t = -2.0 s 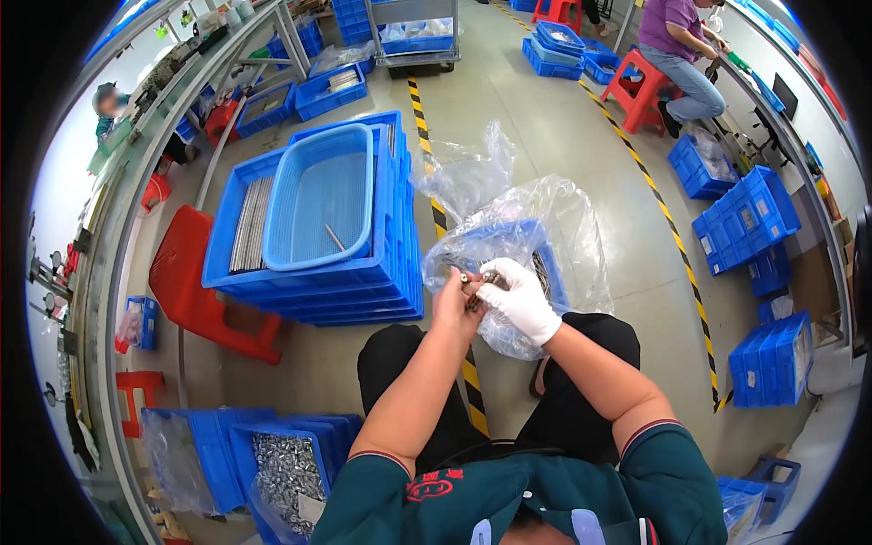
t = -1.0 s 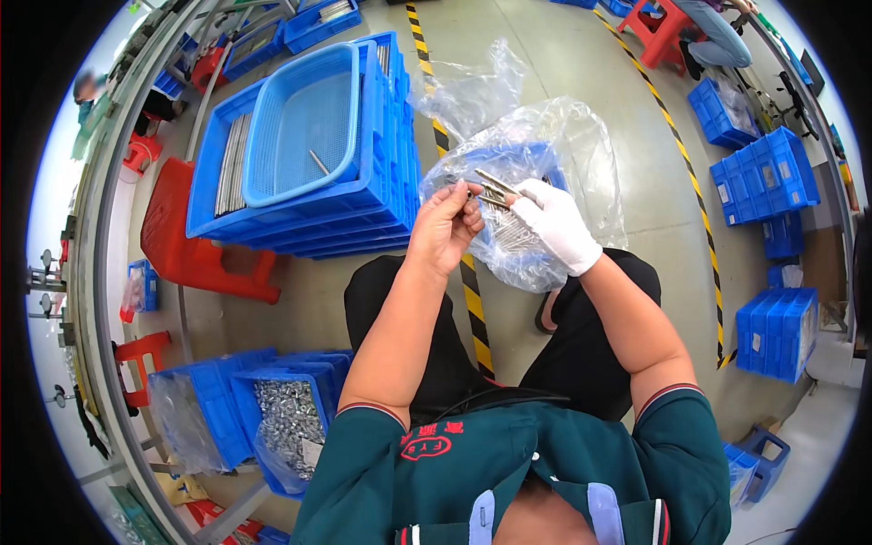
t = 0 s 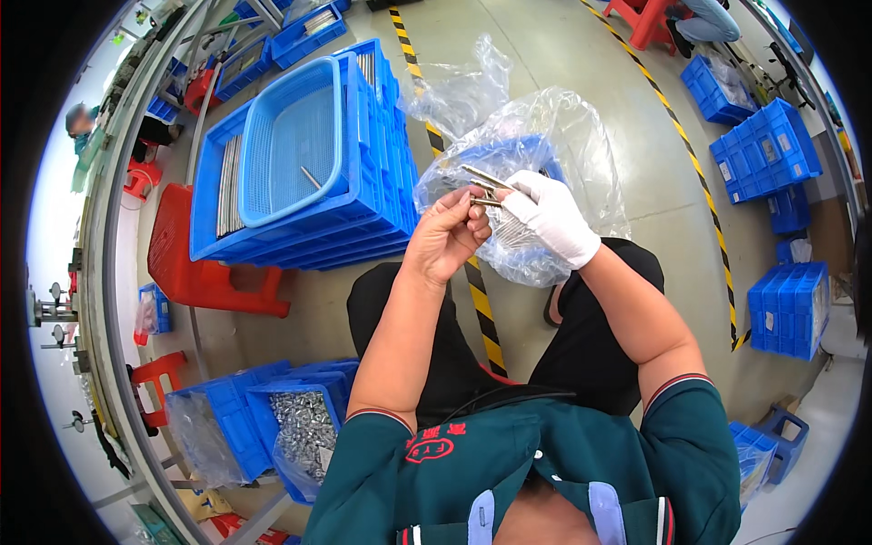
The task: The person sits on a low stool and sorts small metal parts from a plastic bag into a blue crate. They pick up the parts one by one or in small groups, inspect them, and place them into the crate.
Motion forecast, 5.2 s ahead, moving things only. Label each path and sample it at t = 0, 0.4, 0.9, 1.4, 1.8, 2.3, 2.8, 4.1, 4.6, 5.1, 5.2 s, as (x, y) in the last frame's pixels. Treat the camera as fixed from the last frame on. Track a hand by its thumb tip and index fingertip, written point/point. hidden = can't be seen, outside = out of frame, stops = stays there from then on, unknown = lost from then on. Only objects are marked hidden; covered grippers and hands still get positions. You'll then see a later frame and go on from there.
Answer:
small bunch of metal rods: (488, 188) (492, 184) (481, 201) (489, 206) (488, 203) (485, 214) (481, 217) (295, 195) hidden hidden hidden
left hand: (465, 195)/(478, 192) (474, 196)/(479, 193) (455, 188)/(459, 195) (470, 199)/(466, 210) (463, 195)/(463, 200) (450, 194)/(455, 198) (456, 201)/(457, 202) (428, 199)/(429, 202) (427, 208)/(430, 207) (468, 201)/(474, 203) (473, 184)/(477, 188)
right hand: (503, 195)/(504, 199) (504, 190)/(508, 196) (493, 205)/(503, 209) (497, 212)/(512, 215) (500, 209)/(512, 213) (497, 218)/(512, 222) (496, 222)/(506, 227) (349, 151)/(341, 138) (606, 374)/(604, 379) (608, 370)/(607, 377) (612, 366)/(610, 373)

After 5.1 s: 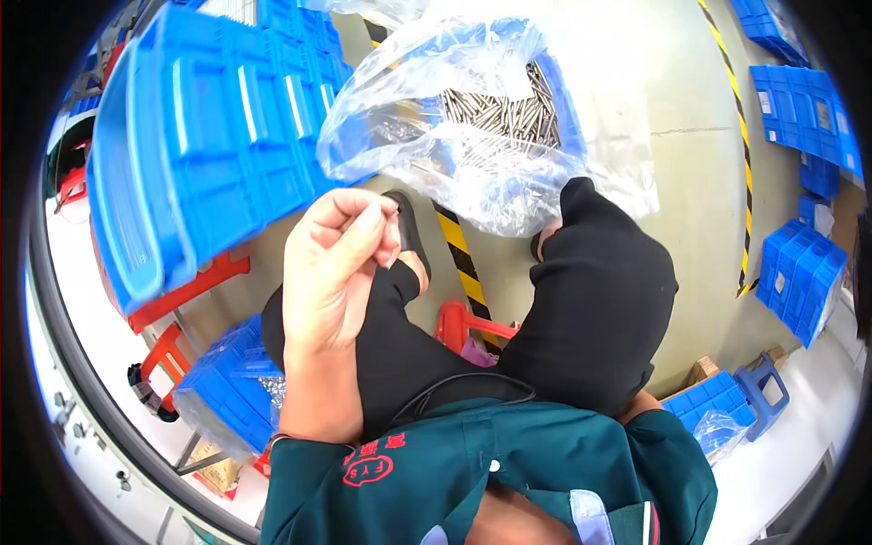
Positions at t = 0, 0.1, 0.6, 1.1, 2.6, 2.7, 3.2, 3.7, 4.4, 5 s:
short steel rod: hidden hidden hidden hidden hidden hidden (371, 194) (420, 213) (387, 145) (372, 128)
left hand: (368, 207)/(383, 200) (378, 161)/(391, 158) (388, 91)/(399, 96) (354, 115)/(371, 113) (336, 62)/(357, 62) (322, 71)/(344, 68) (273, 180)/(301, 168) (363, 170)/(373, 172) (330, 131)/(352, 128) (323, 119)/(352, 115)
right hand: (603, 313)/(601, 318) (608, 310)/(605, 315) (617, 297)/(614, 303) (579, 125)/(584, 122) (414, 210)/(429, 201) (429, 196)/(439, 191) (440, 219)/(433, 187) (479, 250)/(480, 215) (438, 177)/(431, 167) (417, 149)/(421, 144)

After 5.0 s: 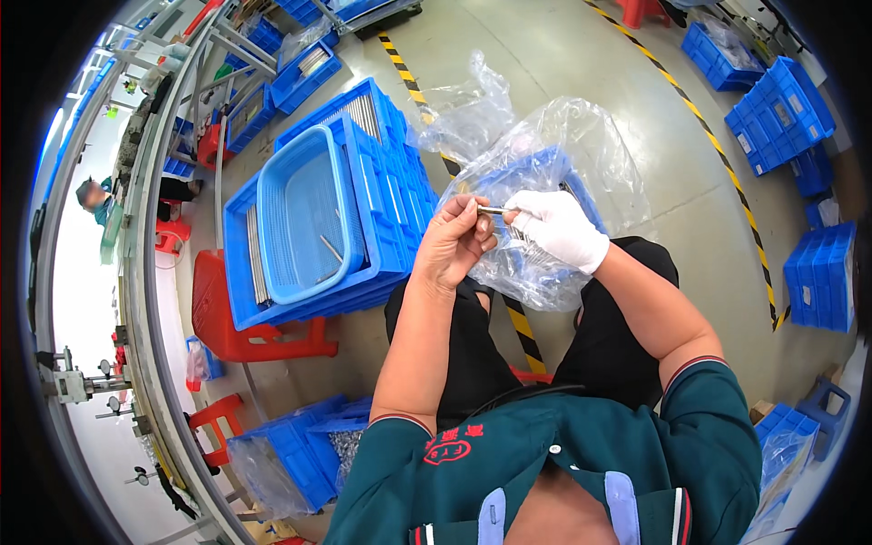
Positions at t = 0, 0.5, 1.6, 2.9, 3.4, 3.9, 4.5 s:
short steel rod: (492, 210) (491, 213) (501, 200) (498, 194) (424, 179) (322, 265) hidden
left hand: (472, 203)/(484, 203) (474, 208)/(479, 205) (471, 204)/(473, 208) (474, 201)/(481, 196) (468, 204)/(466, 201) (450, 200)/(453, 201) (455, 208)/(463, 205)
right hand: (513, 217)/(512, 219) (508, 219)/(508, 218) (511, 196)/(504, 192) (511, 186)/(501, 186) (428, 176)/(422, 173) (344, 197)/(362, 186) (530, 219)/(530, 202)

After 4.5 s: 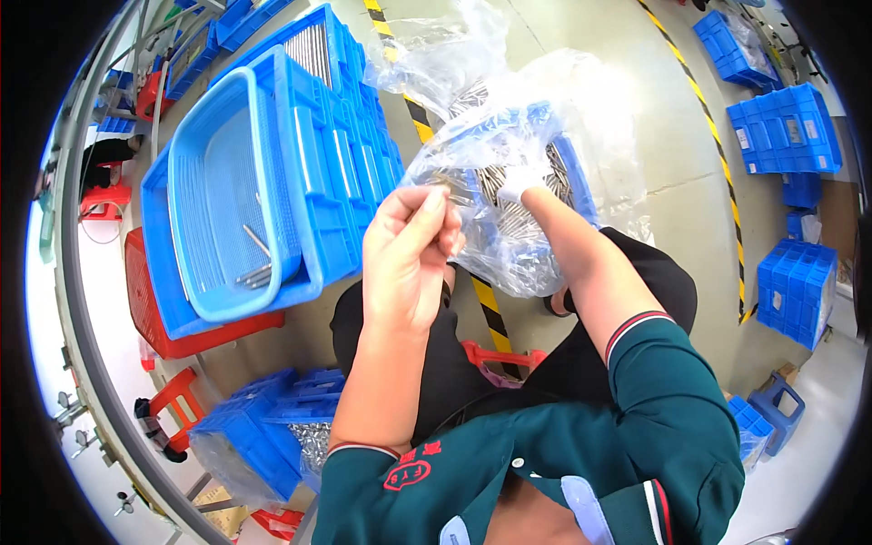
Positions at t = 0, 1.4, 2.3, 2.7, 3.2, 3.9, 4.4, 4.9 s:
large handful of metal rods: hidden hidden (557, 214) (538, 205) (523, 255) (547, 239) (569, 213) (559, 220)
left hand: (432, 198)/(444, 193) (434, 198)/(447, 193) (471, 169)/(468, 167) (457, 144)/(453, 139) (519, 176)/(520, 168) (483, 162)/(484, 163) (508, 200)/(517, 203) (523, 229)/(523, 223)
right hand: (507, 182)/(507, 160) (515, 191)/(521, 195) (549, 197)/(552, 202) (547, 228)/(538, 224) (530, 278)/(533, 281) (554, 259)/(542, 256) (570, 238)/(567, 240) (556, 250)/(550, 233)

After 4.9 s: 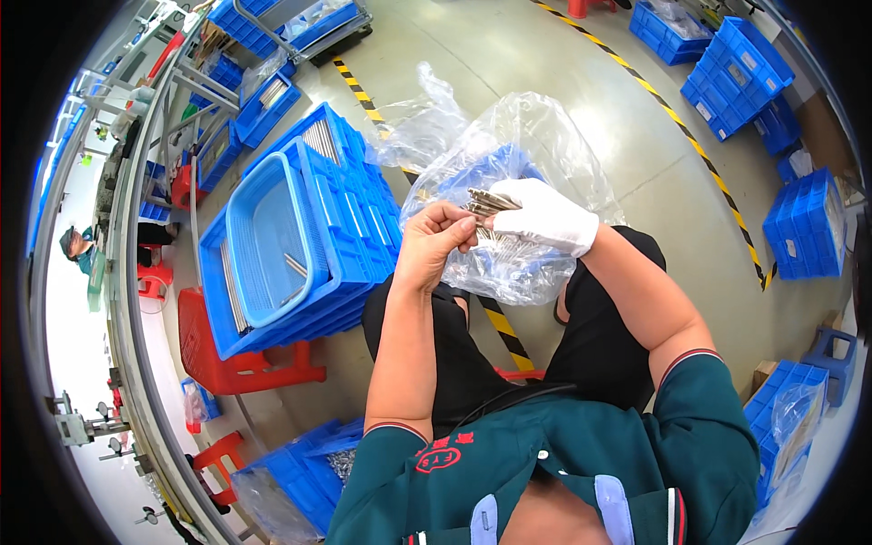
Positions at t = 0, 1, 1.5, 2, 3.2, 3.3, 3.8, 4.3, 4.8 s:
left hand: (467, 218)/(469, 216) (454, 208)/(461, 206) (452, 207)/(461, 206) (445, 205)/(446, 204) (458, 212)/(454, 217) (455, 211)/(455, 215) (447, 212)/(453, 207) (452, 211)/(461, 209) (453, 209)/(454, 206)
right hand: (490, 223)/(489, 218) (481, 214)/(478, 209) (477, 210)/(475, 209) (476, 209)/(482, 214) (475, 218)/(484, 213) (475, 218)/(483, 213) (478, 216)/(482, 211) stops

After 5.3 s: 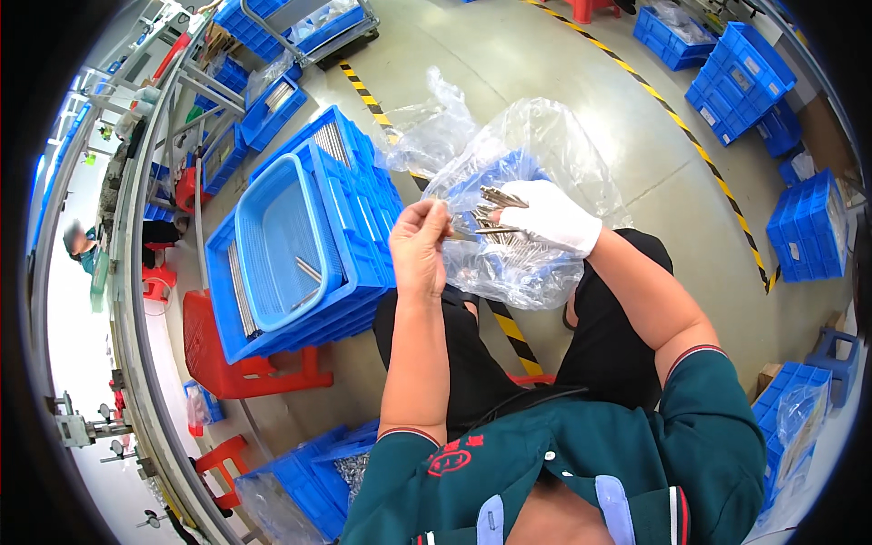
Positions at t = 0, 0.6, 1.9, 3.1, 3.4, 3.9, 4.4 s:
large handful of metal rods: (497, 208) (488, 223) (489, 231) stops
left hand: (438, 206)/(442, 204) (461, 219)/(466, 211) (468, 224)/(466, 223) (462, 220)/(467, 217) (462, 221)/(468, 218) (458, 219)/(468, 213) (459, 223)/(473, 219)
right hand: (495, 218)/(500, 218) (488, 232)/(492, 231) (488, 235)/(495, 245) (485, 235)/(495, 236) stops

